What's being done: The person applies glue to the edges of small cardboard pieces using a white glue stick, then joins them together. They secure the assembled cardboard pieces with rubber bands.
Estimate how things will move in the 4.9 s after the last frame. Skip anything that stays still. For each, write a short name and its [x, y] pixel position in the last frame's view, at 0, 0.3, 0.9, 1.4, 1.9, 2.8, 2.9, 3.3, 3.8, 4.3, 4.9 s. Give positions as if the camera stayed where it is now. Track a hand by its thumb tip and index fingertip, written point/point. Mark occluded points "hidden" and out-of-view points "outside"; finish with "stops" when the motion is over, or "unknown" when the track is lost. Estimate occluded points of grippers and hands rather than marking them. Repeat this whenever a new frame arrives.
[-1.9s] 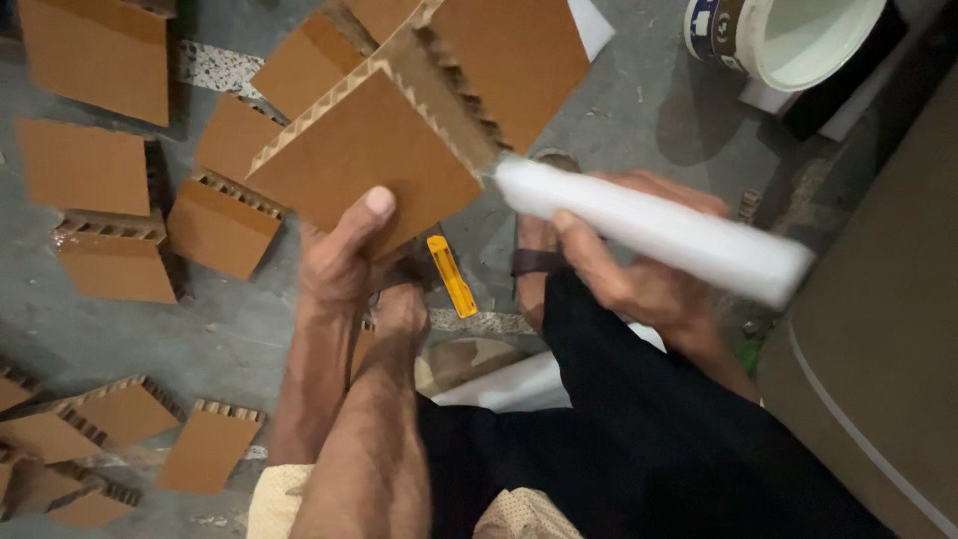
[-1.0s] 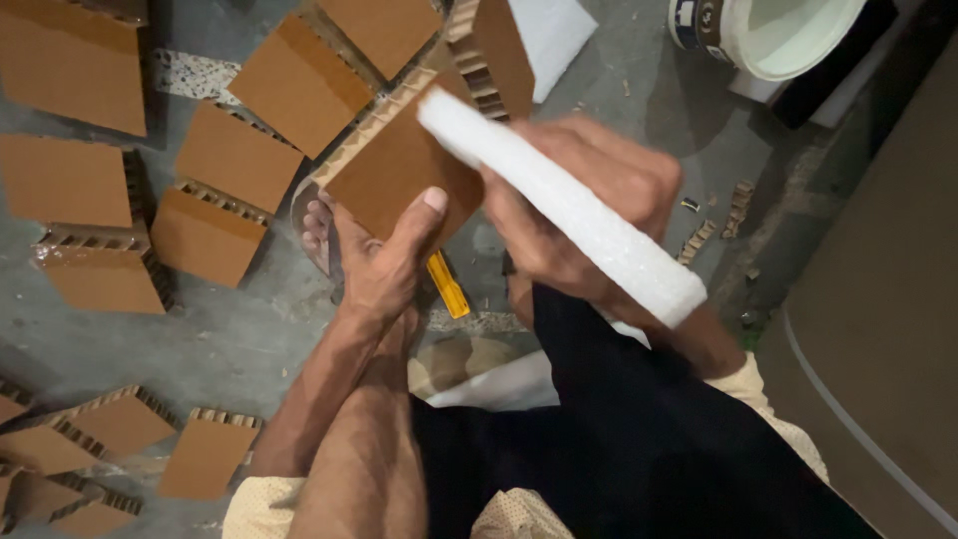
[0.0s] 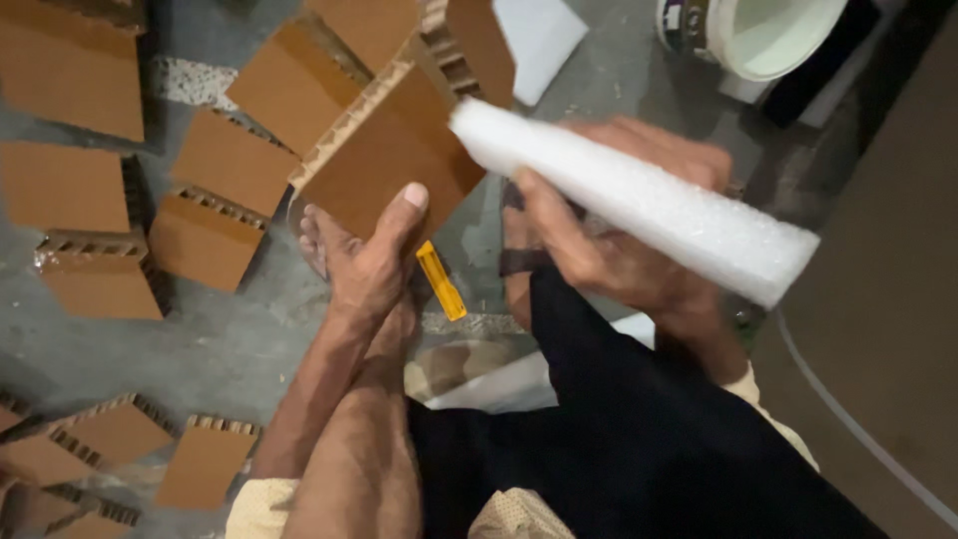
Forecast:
white foam glue applicator: [635, 201] [599, 202] [863, 147] [693, 130] [699, 117] [725, 112] stops
hinged honeycomb cardboard piece: [412, 105] [386, 97] [356, 107] [374, 100] [408, 108] [493, 188] [496, 181] [476, 155] [482, 153] [487, 147] [497, 151]
left hand: [411, 198]/[393, 166] [380, 198]/[348, 154] [331, 187]/[337, 156] [343, 184]/[330, 149] [376, 196]/[353, 165] [442, 230]/[459, 169] [450, 213]/[460, 156] [461, 168]/[448, 134] [484, 162]/[454, 120] [476, 158]/[457, 118] [487, 189]/[460, 119]
right hand: [523, 179]/[540, 158] [530, 180]/[550, 178] [823, 158]/[884, 97] [682, 150]/[696, 136] [689, 137]/[698, 137] [547, 196]/[537, 167] [531, 209]/[536, 191] [503, 190]/[518, 156] [533, 211]/[544, 164] [608, 230]/[612, 226] [589, 201]/[591, 203]

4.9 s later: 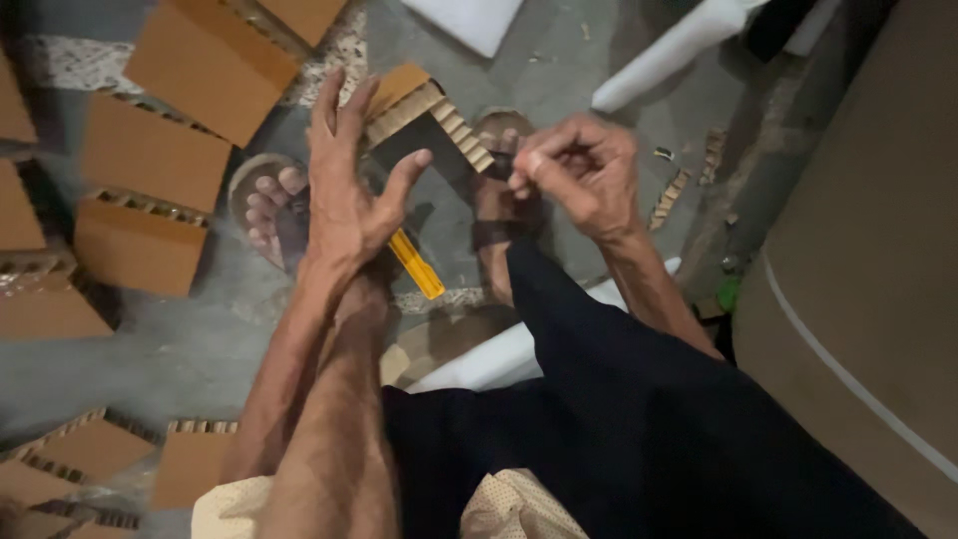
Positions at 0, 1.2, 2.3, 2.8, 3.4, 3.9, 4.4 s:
hinged honeycomb cardboard piece: [424, 109] [399, 106] [348, 101] [376, 111] [389, 92] [398, 82] [394, 95]
white cardboard tube: hidden hidden hidden hidden [762, 192] [618, 195] [638, 204]
bunch of colored rubber bands: hidden hidden hidden hidden hidden [532, 71] [554, 77]
left hand: [422, 155]/[372, 76] [347, 139]/[325, 105] [390, 161]/[285, 98] [410, 167]/[319, 99] [418, 158]/[327, 84] [424, 159]/[332, 80] [426, 164]/[337, 88]
right hand: [538, 155]/[540, 157] [441, 170]/[451, 119] [583, 194]/[576, 116] [890, 215]/[927, 104] [828, 211]/[830, 82] [590, 99]/[561, 117] [642, 128]/[616, 127]

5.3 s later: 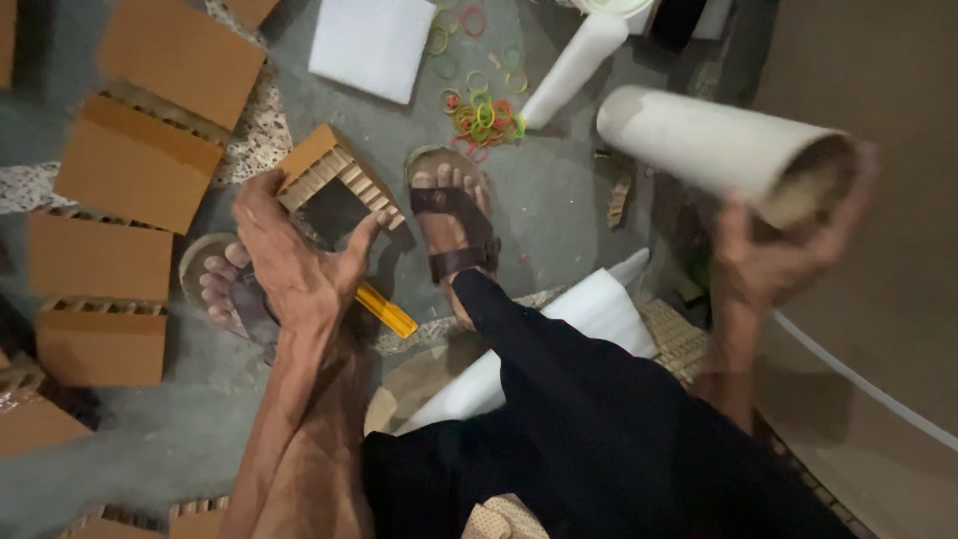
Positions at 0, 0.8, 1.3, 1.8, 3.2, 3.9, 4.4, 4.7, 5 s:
hinged honeycomb cardboard piece: [335, 169] [331, 173] [329, 175] [300, 198] [342, 162] [324, 142] [343, 198] [340, 199] [333, 204]
white cardboard tube: [726, 156] [709, 142] stops
red rubber band: hidden hidden hidden [361, 256] [349, 208] [367, 194] [365, 242] [362, 241] [350, 241]
left hand: [372, 221]/[276, 170] [375, 220]/[274, 175] [377, 222]/[270, 171] [356, 267]/[340, 244] [315, 212]/[288, 180] [304, 190]/[268, 180] [329, 244]/[288, 217] stops
right hand: [731, 202]/[865, 162] outside outside [385, 252]/[386, 249] [370, 194]/[381, 140] [390, 217]/[408, 176] [373, 214]/[367, 186] [374, 214]/[379, 173] [366, 220]/[381, 181]

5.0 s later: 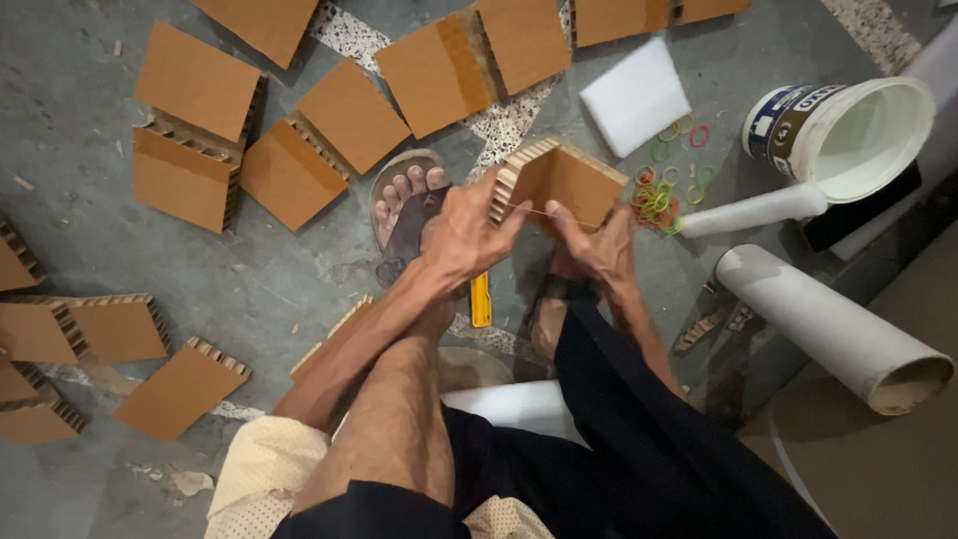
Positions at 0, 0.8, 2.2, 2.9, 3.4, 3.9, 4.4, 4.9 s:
hinged honeycomb cardboard piece: [323, 145] [312, 145] [497, 172] [560, 156] [565, 157] [576, 153] [568, 158] [581, 152]
red rubber band: [699, 136] [699, 136] [699, 136] [699, 136] [700, 142] [700, 148] [701, 154] [562, 201]
left hand: [527, 206]/[516, 166] [289, 194]/[245, 126] [453, 195]/[456, 160] [565, 181]/[547, 124] [566, 182]/[549, 127] [582, 177]/[565, 110] [569, 183]/[546, 118] [572, 221]/[567, 166]
right hand: [553, 205]/[577, 187] [542, 140]/[538, 65] [528, 206]/[531, 169] [638, 157]/[642, 137] [700, 131]/[717, 118] [705, 143]/[720, 135] [709, 153]/[714, 155] [572, 210]/[578, 205]

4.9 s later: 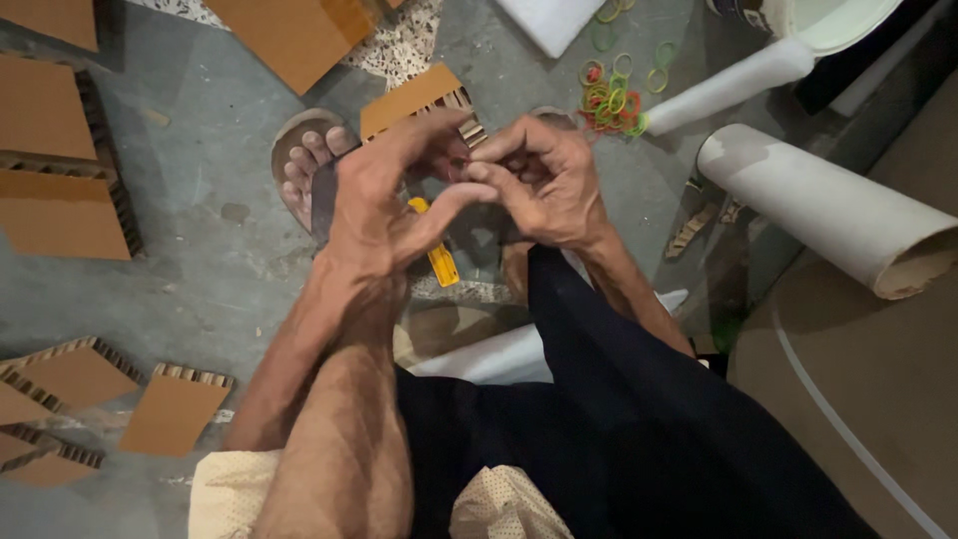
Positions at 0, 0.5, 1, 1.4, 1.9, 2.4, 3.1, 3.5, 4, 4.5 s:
hinged honeycomb cardboard piece: [427, 108] [427, 108] [468, 114] [474, 103] [455, 108] outside hidden hidden hidden hidden
hinged honeycomb cardboard piece: [322, 18] [322, 18] [322, 18] [322, 18] [322, 18] [322, 18] [362, 7] [383, 29] [408, 35] [406, 30]
red rubber band: [465, 162] [445, 164] [442, 181] [469, 139] [457, 137] hidden hidden hidden hidden hidden
left hand: [479, 185]/[449, 123] [350, 168]/[380, 75] [402, 136]/[399, 95] [445, 132]/[408, 90] [437, 137]/[392, 97] [333, 112]/[246, 55] [286, 73]/[261, 12] [323, 67]/outside [432, 74]/outside [438, 75]/outside
right hand: [484, 165]/[488, 158] [525, 186]/[524, 102] [483, 191]/[499, 115] [487, 141]/[492, 132] [484, 135]/[503, 118] outside outside [426, 87]/[437, 58] [594, 17]/[588, 1] outside

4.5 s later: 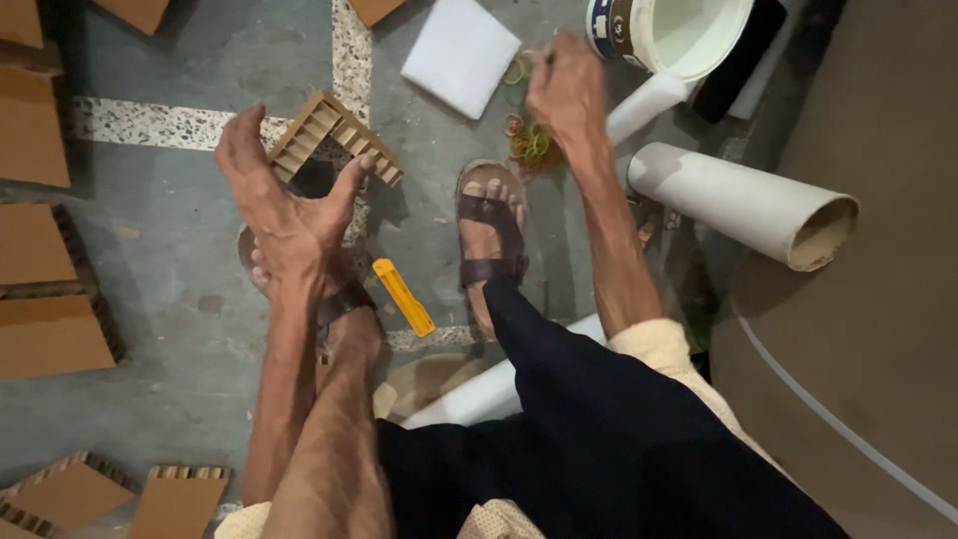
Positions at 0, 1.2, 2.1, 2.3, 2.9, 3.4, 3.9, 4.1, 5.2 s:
hinged honeycomb cardboard piece: [334, 135] [329, 154] [361, 219] [351, 222] [357, 217] [331, 180] [376, 28] hidden hidden
hinged honeycomb cardboard piece: [30, 82] [30, 82] [30, 82] [30, 82] [30, 82] [30, 82] [30, 82] [30, 82] [364, 154]
yellow rubber band: [528, 60] [343, 205] [398, 240] [391, 247] [394, 229] [356, 224] [366, 27] hidden hidden
left hand: [367, 165]/[258, 117] [275, 230]/[256, 133] [336, 198]/[327, 173] [334, 203]/[321, 178] [330, 208]/[327, 190] [302, 198]/[288, 174] [82, 184]/outside [118, 179]/outside [393, 166]/[293, 106]
right hand: [544, 51]/[554, 56] [400, 201]/[364, 105] [384, 172]/[381, 180] [388, 195]/[386, 198] [418, 211]/[397, 185] [396, 236]/[387, 153] [428, 70]/[444, 71] [375, 174]/[348, 72] [411, 147]/[385, 125]

